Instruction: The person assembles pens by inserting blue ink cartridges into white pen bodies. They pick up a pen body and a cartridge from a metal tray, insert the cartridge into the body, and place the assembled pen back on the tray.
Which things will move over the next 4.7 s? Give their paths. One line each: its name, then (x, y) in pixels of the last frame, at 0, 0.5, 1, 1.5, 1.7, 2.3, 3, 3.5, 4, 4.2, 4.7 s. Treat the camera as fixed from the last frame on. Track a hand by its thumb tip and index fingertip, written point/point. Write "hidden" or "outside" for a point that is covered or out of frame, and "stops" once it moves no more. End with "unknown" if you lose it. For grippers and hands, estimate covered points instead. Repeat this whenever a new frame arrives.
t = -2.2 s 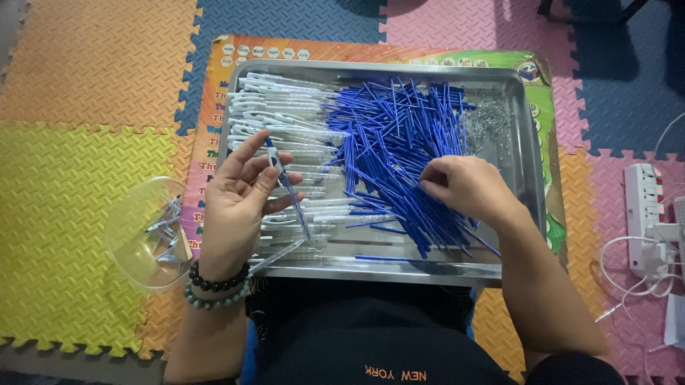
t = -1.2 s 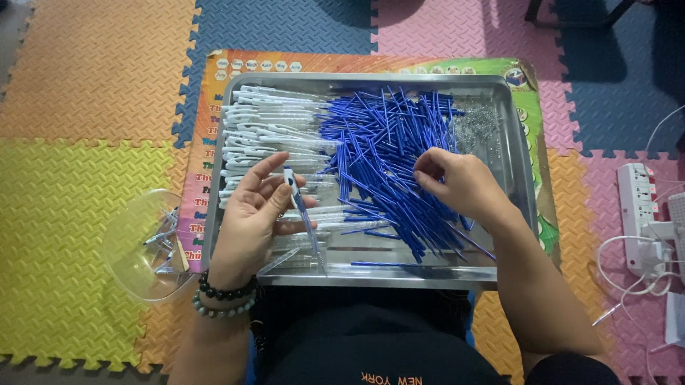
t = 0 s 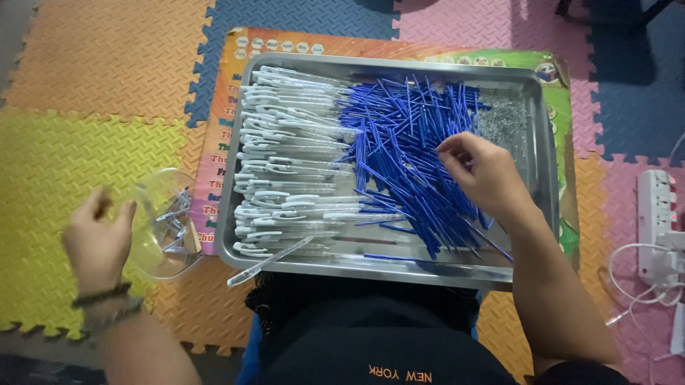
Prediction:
white and clear pen body: (270, 261) (249, 260) (315, 181) (405, 183) (408, 183) (416, 183) (414, 186) (399, 166) (415, 189) (415, 190) (405, 184)
blue ink cartridge: hidden hidden hidden hidden hidden hidden hidden (421, 159) (477, 130) (469, 134) (411, 198)
left hand: (132, 205)/(113, 196) (254, 277)/(251, 267) (354, 201)/(347, 184) (422, 168)/(423, 136) (425, 173)/(428, 143) (433, 183)/(442, 157) (431, 183)/(440, 155) (413, 153)/(416, 111) (428, 187)/(442, 156) (430, 190)/(445, 158) (423, 175)/(432, 133)
right hand: (445, 158)/(441, 152) (512, 137)/(513, 125) (518, 143)/(530, 149) (501, 143)/(495, 130) (474, 142)/(478, 119) (444, 154)/(451, 139) (443, 154)/(443, 151) (422, 167)/(421, 152) (493, 117)/(526, 81) (482, 122)/(510, 85) (462, 149)/(462, 143)

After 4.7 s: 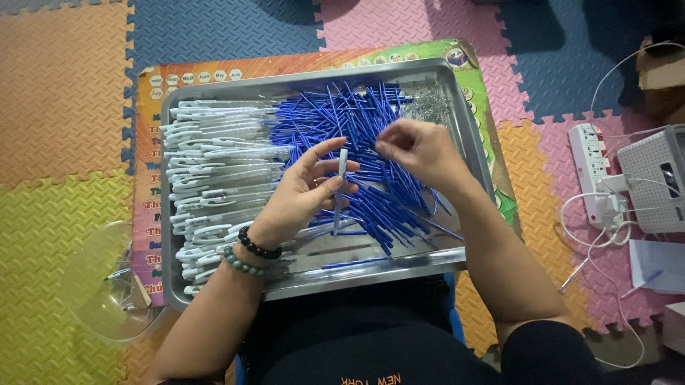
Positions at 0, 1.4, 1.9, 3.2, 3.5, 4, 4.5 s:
white and clear pen body: (339, 190) (354, 204) (353, 204) (350, 204) (344, 196) stops
left hand: (344, 181)/(345, 139) (360, 194)/(369, 170) (358, 193)/(369, 171) (355, 190)/(366, 172) (345, 180)/(346, 139) stops
right hand: (378, 148)/(377, 142) (370, 146)/(365, 126) (372, 142)/(370, 130) (364, 159)/(361, 153) (391, 135)/(394, 130) (419, 121)/(419, 116) (429, 120)/(426, 113)

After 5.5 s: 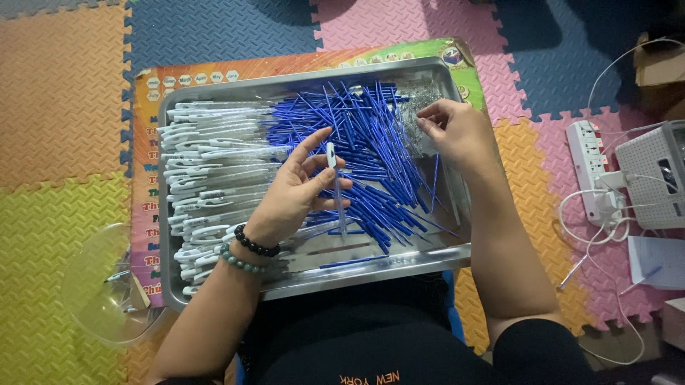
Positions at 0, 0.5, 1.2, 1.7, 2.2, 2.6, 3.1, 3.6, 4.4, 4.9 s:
white and clear pen body: (337, 188) (338, 189) (337, 188) (337, 191) (338, 188) (338, 190) (339, 189) (344, 198) (347, 201) (347, 204)
left hand: (333, 171)/(329, 130) (333, 170)/(329, 130) (333, 170)/(327, 127) (334, 169)/(334, 135) (335, 171)/(332, 129) (334, 170)/(331, 131) (337, 172)/(332, 131) (346, 182)/(347, 151) (348, 184)/(351, 157) (349, 186)/(354, 165)
right hand: (420, 123)/(418, 117) (436, 118)/(439, 109) (437, 122)/(440, 122) (435, 121)/(436, 112) (437, 115)/(435, 112) (410, 108)/(418, 112) (380, 122)/(374, 117) (356, 146)/(356, 148) (356, 152)/(359, 155) (353, 159)/(353, 160)

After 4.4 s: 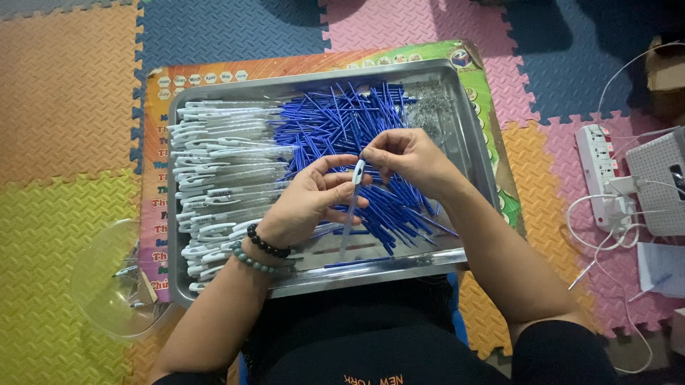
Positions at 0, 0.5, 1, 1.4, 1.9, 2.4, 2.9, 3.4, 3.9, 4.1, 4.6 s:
left hand: (354, 186)/(357, 159) (355, 188)/(360, 166) (355, 184)/(362, 166) (350, 180)/(354, 155) (352, 183)/(349, 143) (353, 184)/(349, 145) (351, 183)/(347, 144) (347, 176)/(347, 138) (345, 175)/(344, 136) (344, 175)/(343, 139) (349, 182)/(347, 137)
right hand: (363, 154)/(365, 157) (359, 161)/(360, 162) (362, 151)/(364, 154) (377, 136)/(375, 133) (365, 152)/(358, 147) (368, 153)/(358, 150) (360, 159)/(354, 155) (380, 138)/(374, 136) (377, 142)/(375, 124) (376, 144)/(375, 127) (377, 145)/(370, 128)

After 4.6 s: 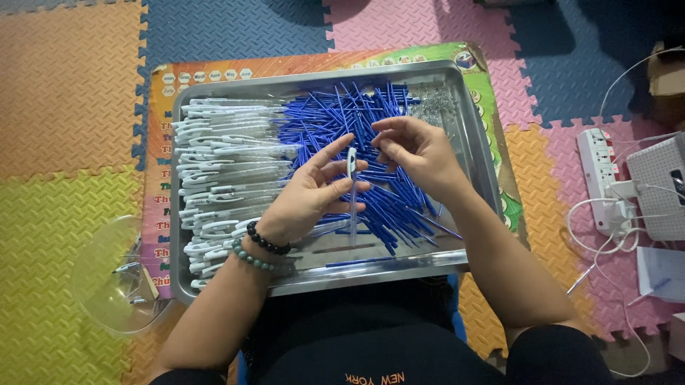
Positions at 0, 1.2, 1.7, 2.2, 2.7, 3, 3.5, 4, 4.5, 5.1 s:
white and clear pen body: (352, 194) (359, 194) (357, 190) (355, 194) (358, 192) (355, 189) (337, 177) (70, 257) hidden hidden
short blue pen plunger: hidden hidden (374, 143) (375, 145) (376, 146) (295, 165) (164, 195) (40, 224) hidden hidden
left hand: (352, 181)/(350, 136) (365, 200)/(374, 180) (360, 189)/(369, 173) (360, 190)/(368, 176) (362, 192)/(372, 175) (358, 177)/(368, 170) (333, 170)/(340, 158) (71, 253)/(61, 246) (249, 202)/(261, 192) (282, 241)/(284, 235)
right hand: (381, 145)/(374, 128) (376, 142)/(377, 150) (377, 136)/(378, 144) (372, 145)/(378, 158) (378, 136)/(381, 144) (389, 141)/(379, 127) (383, 146)/(378, 122) (394, 134)/(397, 126) stops

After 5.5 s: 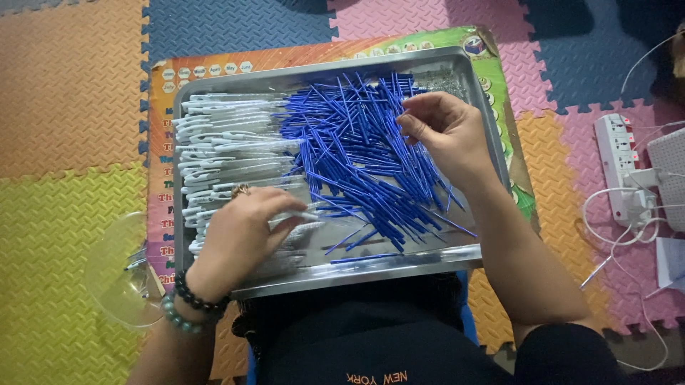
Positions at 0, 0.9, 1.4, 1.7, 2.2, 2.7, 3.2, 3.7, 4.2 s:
white and clear pen body: (306, 216) (362, 191) (342, 175) (342, 177) (362, 193) (361, 192) (347, 180) (337, 169) (345, 176)
blue ink cartridge: hidden hidden hidden (367, 167) (402, 119) (379, 148) (347, 194) hidden hidden
left hand: (300, 224)/(306, 211) (370, 183)/(371, 162) (343, 158)/(345, 136) (341, 158)/(343, 135) (367, 186)/(376, 160) (368, 184)/(374, 158) (346, 166)/(349, 136) (329, 152)/(321, 116) (342, 158)/(344, 133)
right hand: (399, 121)/(402, 109) (371, 150)/(376, 140) (373, 152)/(375, 147) (368, 172)/(371, 167) (409, 104)/(431, 61) (382, 131)/(390, 89) (394, 125)/(395, 117) (379, 168)/(381, 162) (373, 154)/(373, 142)

